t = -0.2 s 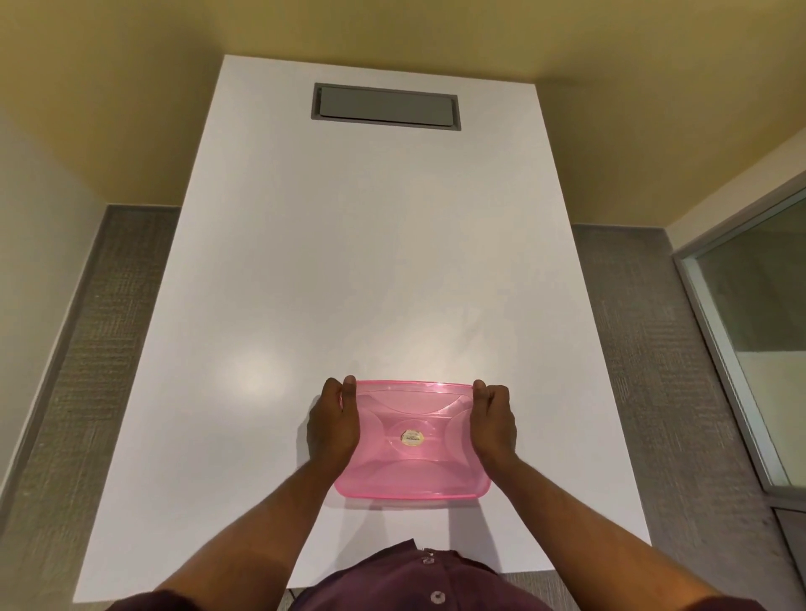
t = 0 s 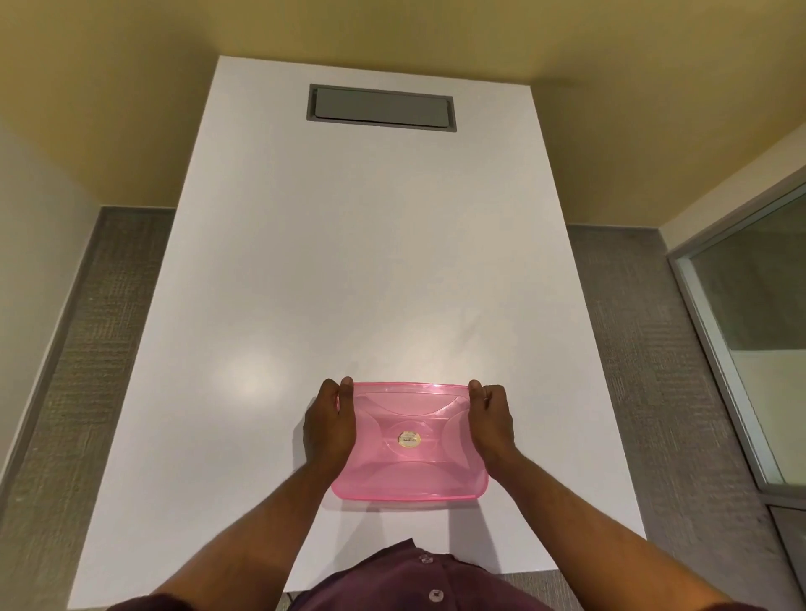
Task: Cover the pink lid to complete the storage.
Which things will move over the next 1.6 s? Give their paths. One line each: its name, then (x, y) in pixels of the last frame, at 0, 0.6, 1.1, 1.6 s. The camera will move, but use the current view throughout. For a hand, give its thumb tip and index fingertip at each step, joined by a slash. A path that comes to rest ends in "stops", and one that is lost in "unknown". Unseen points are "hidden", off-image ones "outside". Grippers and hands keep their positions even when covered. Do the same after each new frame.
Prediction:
translucent pink plastic container: (411, 442) (410, 439) (408, 427) (401, 308)
left hand: (343, 380)/(339, 408) (344, 380)/(341, 412) (351, 400)/(353, 400) (338, 295)/(344, 296)
right hand: (476, 383)/(477, 402) (487, 385)/(479, 401) (483, 392)/(462, 402) (465, 295)/(459, 306)

